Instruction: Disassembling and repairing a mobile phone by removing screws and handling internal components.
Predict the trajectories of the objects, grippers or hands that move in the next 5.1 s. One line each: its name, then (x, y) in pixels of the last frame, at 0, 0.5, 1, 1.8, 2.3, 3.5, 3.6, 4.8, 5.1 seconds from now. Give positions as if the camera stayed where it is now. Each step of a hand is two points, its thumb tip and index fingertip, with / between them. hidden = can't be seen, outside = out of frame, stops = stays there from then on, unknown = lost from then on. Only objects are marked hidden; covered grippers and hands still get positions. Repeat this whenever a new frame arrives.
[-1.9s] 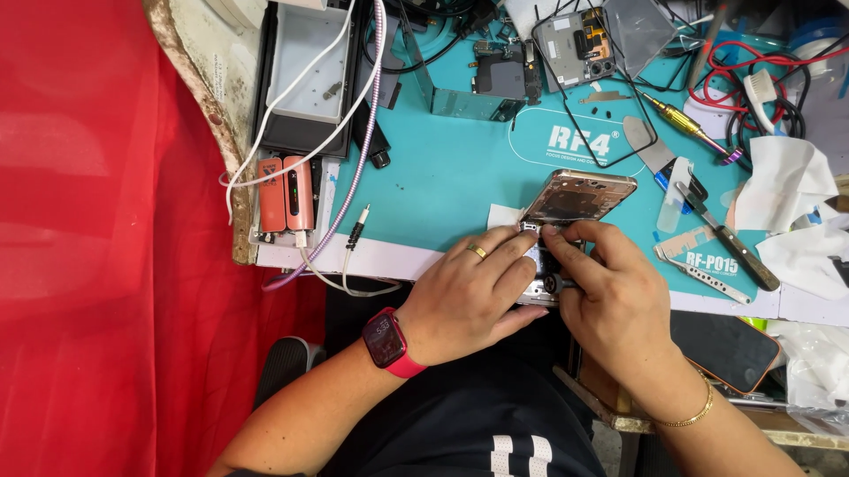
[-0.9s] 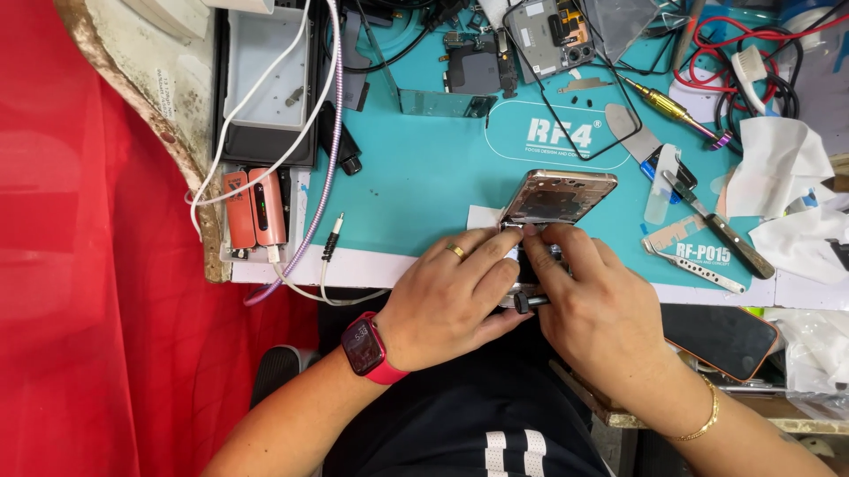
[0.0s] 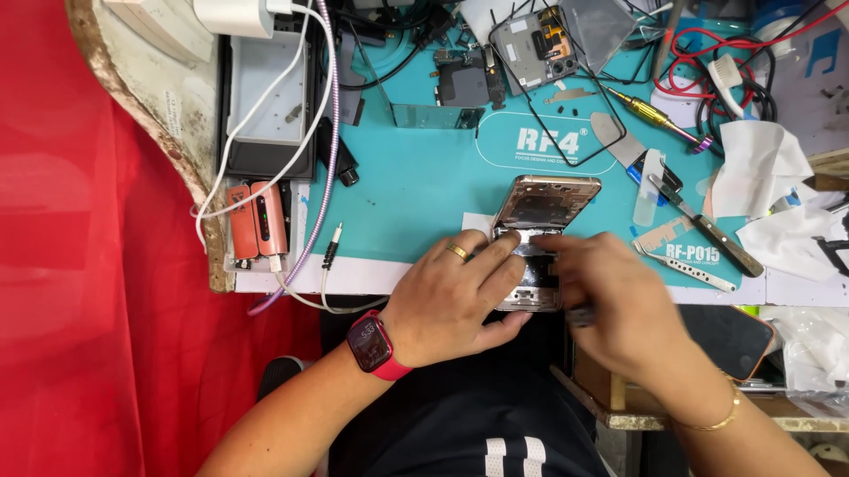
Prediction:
foldable phone chassis: (533, 238) (528, 240) (545, 213) (534, 243) stops
black precision screwdriver: (580, 315) (484, 209) (376, 189) (604, 268) (614, 268) (596, 252) (599, 252) (566, 242) (561, 240)
left hand: (526, 311)/(518, 263) (500, 273)/(507, 268) (484, 279)/(496, 278) (535, 266)/(520, 253) (529, 260)/(517, 248) stops
right hand: (590, 304)/(560, 280) (465, 228)/(490, 176) (381, 197)/(379, 187) (625, 272)/(646, 262) (636, 272)/(661, 266) (608, 258)/(627, 244) (606, 257)/(625, 242) (562, 247)/(588, 235) (547, 252)/(586, 228)

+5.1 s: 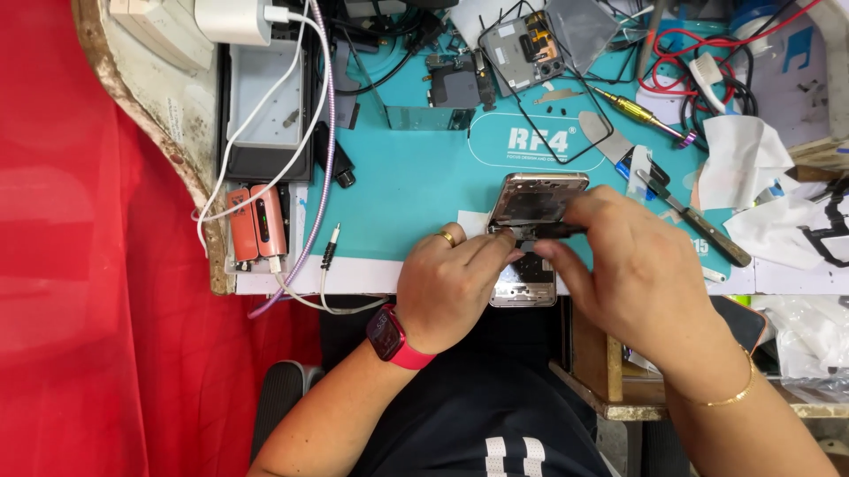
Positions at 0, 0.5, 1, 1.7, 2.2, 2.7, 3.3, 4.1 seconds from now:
foldable phone chassis: (529, 235) (531, 234) (531, 235) (530, 235) (525, 235) (520, 236) (514, 238) (510, 238)
black precision screwdriver: (554, 231) (560, 230) (605, 244) (583, 248) (558, 239) (505, 232) (488, 241) (486, 241)
left hand: (520, 249)/(511, 236) (517, 245)/(513, 236) (518, 245)/(510, 247) (512, 245)/(512, 239) (471, 227)/(479, 211) (481, 234)/(482, 205) stops
right hand: (541, 243)/(578, 218) (542, 242)/(563, 213) (579, 239)/(633, 234) (563, 254)/(614, 242) (541, 240)/(578, 225) (502, 241)/(552, 218) (524, 243)/(559, 233) (509, 247)/(564, 232)

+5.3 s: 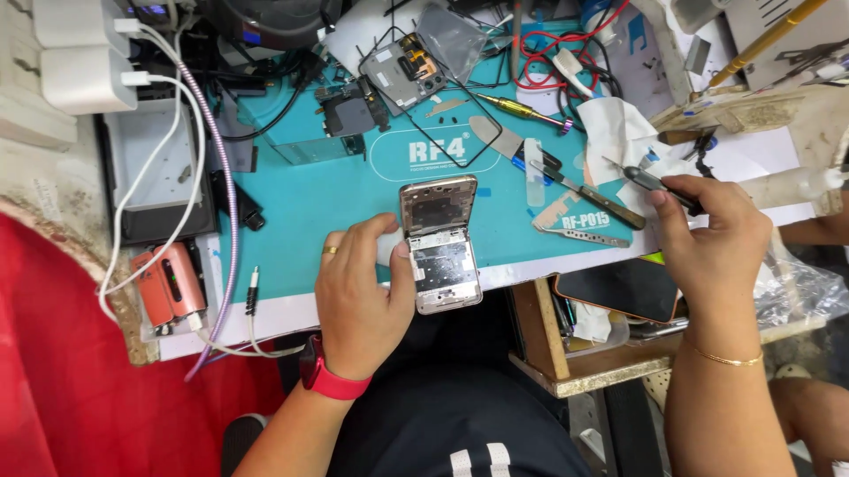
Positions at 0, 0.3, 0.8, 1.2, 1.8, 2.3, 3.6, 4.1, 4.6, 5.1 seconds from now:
foldable phone chassis: (440, 242) (440, 244) (445, 248) (460, 267) (461, 288) (427, 233) (420, 244) (419, 241) (413, 246) (412, 243)
black precision screwdriver: (655, 186) (604, 213) stops
white glue tube: hidden hidden hidden hidden hidden hidden hidden hidden (762, 325) (746, 336)
white glue cap with pin: hidden hidden hidden hidden hidden hidden hidden hidden (710, 364) (661, 354)
left hand: (399, 247)/(395, 224) (401, 210)/(401, 186) (383, 232)/(394, 226) (438, 331)/(403, 240) (449, 337)/(431, 280) (414, 277)/(388, 241) (405, 285)/(387, 229) (415, 289)/(389, 230) (397, 285)/(377, 242) (511, 377)/(498, 321)
right hand: (660, 191)/(668, 184) (668, 207)/(664, 207) (503, 287)/(495, 276) (540, 257)/(517, 249) (533, 249)/(507, 255) (619, 208)/(599, 212) (681, 306)/(666, 284) unknown

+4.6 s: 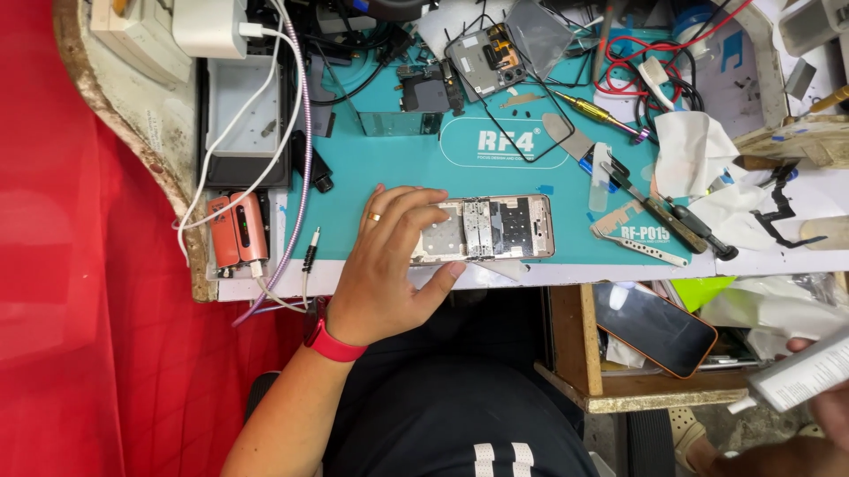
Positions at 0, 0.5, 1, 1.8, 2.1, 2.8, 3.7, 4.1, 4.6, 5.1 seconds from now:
white glue tube: (807, 372) (800, 376) (617, 237) (619, 210) (612, 204) (573, 207) (570, 208) (570, 201) (568, 191) (566, 180)
white glue cap with pin: (742, 404) (702, 380) (612, 333) (408, 225) (403, 221) hidden hidden hidden hidden hidden
left hand: (463, 262)/(447, 219) (569, 368)/(562, 312) (459, 282)/(463, 310) (405, 230)/(407, 236) (400, 227)/(405, 228) (455, 256)/(442, 259) (457, 256)/(441, 260) (453, 252)/(439, 259) stops
right hand: outside/(827, 330) outside (654, 245)/(622, 195) (618, 204)/(609, 192) (606, 196)/(597, 189) (579, 197)/(569, 190) (573, 201)/(566, 192) (574, 193)/(568, 186) (575, 183)/(563, 175) (574, 175)/(565, 165)

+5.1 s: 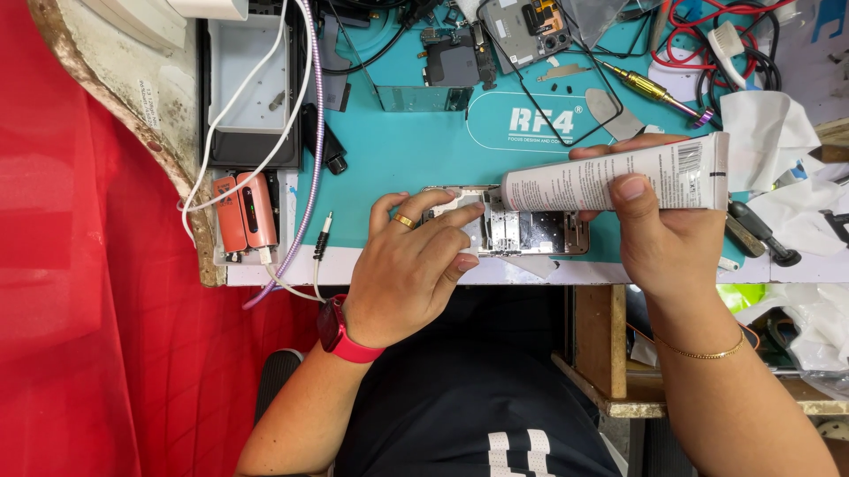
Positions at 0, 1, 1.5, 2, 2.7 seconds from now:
white glue tube: (613, 179) (617, 179) (617, 180) (617, 188) (616, 196)
right hand: (626, 175)/(613, 160) (629, 172)/(599, 169) (628, 171)/(595, 170) (624, 173)/(590, 186) (623, 181)/(597, 191)

